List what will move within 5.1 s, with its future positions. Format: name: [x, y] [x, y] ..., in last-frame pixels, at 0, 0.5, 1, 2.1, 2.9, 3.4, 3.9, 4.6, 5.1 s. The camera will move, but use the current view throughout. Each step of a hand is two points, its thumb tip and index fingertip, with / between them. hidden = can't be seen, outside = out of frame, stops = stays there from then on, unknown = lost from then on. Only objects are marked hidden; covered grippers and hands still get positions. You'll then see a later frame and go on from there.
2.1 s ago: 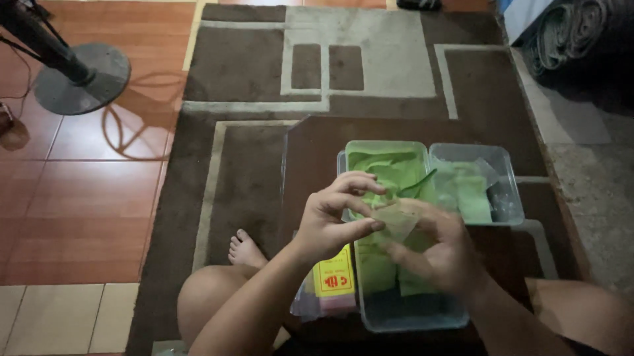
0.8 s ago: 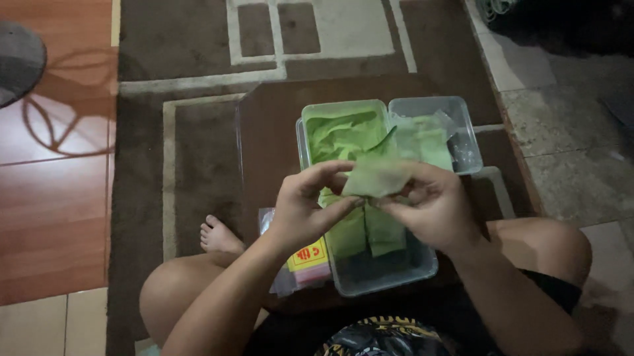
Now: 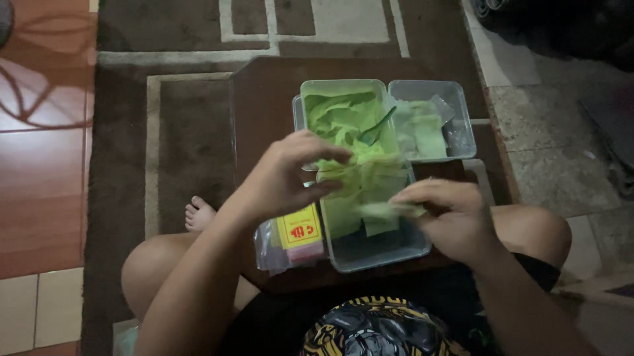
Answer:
small clear zip bag: hidden hidden hidden [364, 181] [342, 155] [330, 164] [325, 159] [273, 131] [274, 101]
left hand: [341, 181]/[352, 157] [334, 168]/[339, 147] [346, 188]/[339, 173] [350, 178]/[355, 140] [335, 156]/[327, 119] [337, 163]/[318, 158] [342, 179]/[320, 136] [286, 148]/[278, 92] [284, 119]/[277, 81]
right hand: [398, 207]/[393, 202] [372, 213]/[372, 193] [389, 201]/[412, 180] [393, 186]/[398, 169] [383, 195]/[398, 174] [324, 202]/[340, 158] [318, 177]/[323, 146] [377, 123]/[385, 95] [382, 120]/[380, 109]

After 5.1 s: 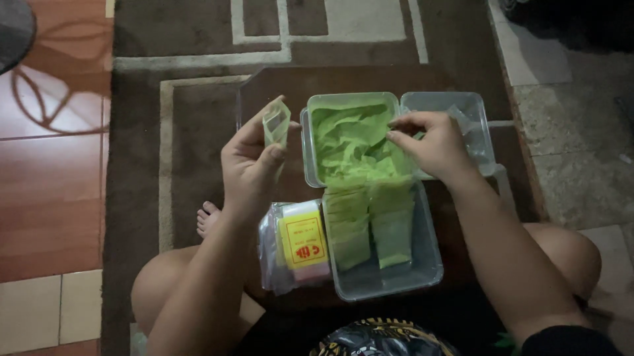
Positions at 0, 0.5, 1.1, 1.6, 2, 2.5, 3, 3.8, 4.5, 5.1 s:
small green plastic spoon: [385, 136] [369, 122] [386, 122] [395, 115] [391, 114] [395, 121] [364, 128] [398, 122] [384, 135] [397, 118]
small clear zip bag: [276, 127] [298, 128] [317, 138] [327, 146] stops
left hand: [285, 148]/[280, 103] [312, 148]/[295, 100] [335, 160]/[319, 114] [344, 163]/[334, 123] [337, 159]/[323, 121] [338, 157]/[323, 119] [344, 162]/[330, 123] stops
right hand: [393, 135]/[391, 123] [378, 127]/[374, 124] [411, 109]/[412, 106] [425, 101]/[428, 100] [423, 105]/[423, 99] [424, 106]/[424, 103] [392, 118]/[394, 112] [432, 107]/[433, 104] [401, 126]/[402, 124] [430, 102]/[435, 99]

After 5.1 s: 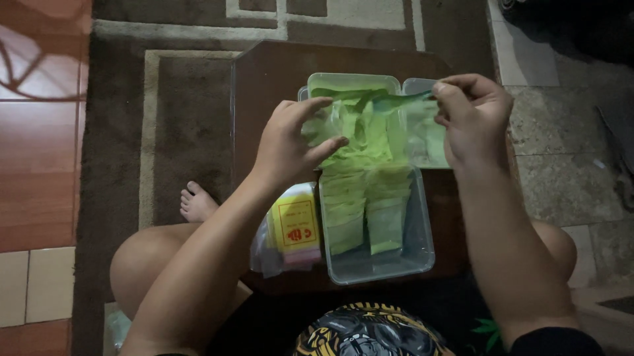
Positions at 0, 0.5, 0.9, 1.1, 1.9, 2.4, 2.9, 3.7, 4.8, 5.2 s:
small green plastic spoon: [400, 100] [396, 111] [394, 116] [411, 100] [394, 134] [382, 129] stops
small clear zip bag: [324, 125] [320, 119] [318, 122] [321, 122] [322, 122] [328, 161] [345, 172] [354, 252] [348, 241] [347, 236]
left hand: [341, 141]/[330, 99] [336, 136]/[324, 94] [336, 138]/[324, 96] [340, 139]/[328, 97] [347, 136]/[330, 90] [360, 172]/[344, 115] [360, 169]/[349, 137] [354, 173]/[354, 151] [348, 216]/[339, 190] [350, 233]/[341, 201]
right hand: [434, 87]/[438, 84] [418, 102]/[418, 97] [423, 104]/[422, 95] [445, 90]/[445, 88] [415, 116]/[414, 109] [345, 188]/[360, 156] [347, 176]/[369, 198] [376, 248]/[359, 243] [364, 254]/[382, 221] [363, 238]/[366, 203]

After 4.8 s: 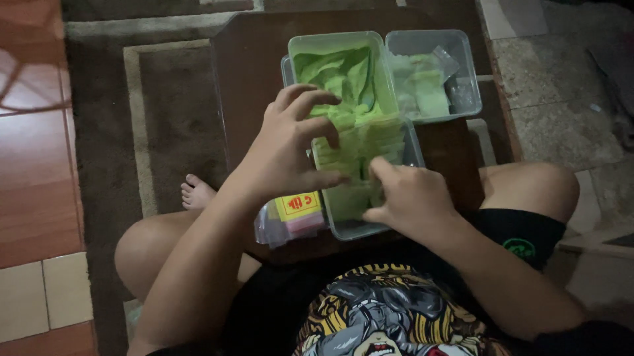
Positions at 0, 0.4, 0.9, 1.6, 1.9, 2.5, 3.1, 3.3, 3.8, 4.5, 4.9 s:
small clear zip bag: [347, 199] [345, 191] [349, 192] [345, 174] [342, 169] [340, 185] stops
small clear zip bag: hidden hidden hidden hidden hidden hidden hidden hidden [394, 159] [363, 151] [366, 158]
left hand: [343, 173]/[331, 147] [348, 191]/[335, 160] [337, 194]/[339, 158] [352, 198]/[347, 142] [342, 191]/[347, 135] [338, 156]/[338, 109] [322, 123]/[321, 98] [329, 122]/[317, 100] [354, 156]/[347, 110] [360, 159]/[337, 132] [366, 170]/[350, 121]
right hand: [365, 214]/[379, 179] [362, 199]/[361, 164] [370, 201]/[371, 153] [349, 195]/[363, 149] [360, 172]/[355, 141] [408, 155]/[409, 139] [400, 164]/[400, 151] [399, 164]/[401, 153] [419, 168]/[419, 155] [374, 177]/[384, 118] [333, 182]/[339, 140]

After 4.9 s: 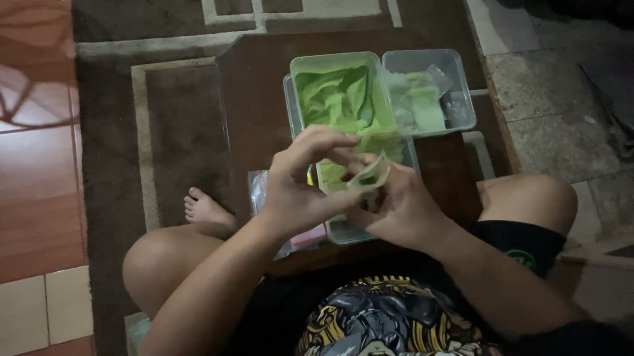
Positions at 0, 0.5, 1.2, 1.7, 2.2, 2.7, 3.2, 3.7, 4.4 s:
small green plastic spoon: [368, 100] [368, 100] [368, 100] [366, 99] [370, 98] [372, 101] [389, 83] [369, 91] [363, 94]
small clear zip bag: [369, 175] [341, 170] [285, 114] [291, 110] [299, 107] [304, 109] [309, 122] [323, 118] [323, 115]
left hand: [368, 187]/[353, 142] [351, 193]/[339, 147] [288, 135]/[298, 98] [296, 129]/[296, 97] [315, 134]/[298, 88] [316, 127]/[298, 88] [334, 134]/[312, 94] [341, 139]/[317, 96] [339, 133]/[319, 89]
right hand: [337, 198]/[343, 158] [362, 208]/[357, 143] [363, 87]/[366, 71] [369, 82]/[370, 75] [389, 79]/[386, 74] [397, 83]/[395, 75] [423, 67]/[426, 64] [403, 62]/[407, 64] [397, 69]/[400, 66]

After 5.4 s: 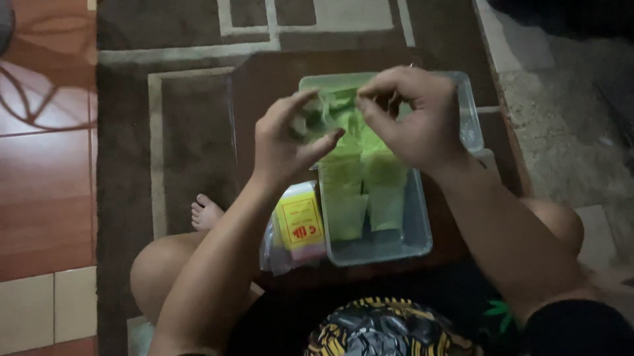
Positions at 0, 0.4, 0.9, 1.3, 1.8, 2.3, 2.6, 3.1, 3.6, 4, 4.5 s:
small green plastic spoon: [345, 106] [388, 91] [386, 103] [396, 95] [360, 100] [388, 93] [376, 117] [390, 92] [355, 106] [376, 104] [398, 95]
small clear zip bag: [317, 117] [300, 113] [304, 115] [316, 115] [319, 119] [306, 105] [308, 106] [315, 113] [321, 118] [309, 107] [315, 115]
left hand: [340, 133]/[317, 96] [325, 127]/[301, 91] [327, 128]/[306, 95] [337, 130]/[321, 98] [339, 132]/[322, 98] [327, 118]/[303, 83] [328, 118]/[306, 83] [337, 126]/[320, 92] [341, 131]/[326, 98] [329, 121]/[309, 86] [330, 132]/[317, 95]
right hand: [359, 97]/[360, 99] [420, 73]/[422, 72] [412, 87]/[412, 85] [432, 79]/[435, 85] [391, 80]/[395, 81] [412, 82]/[416, 81] [399, 98]/[401, 99] [430, 73]/[431, 78] [376, 91]/[378, 95] [404, 92]/[404, 92] [425, 82]/[430, 77]

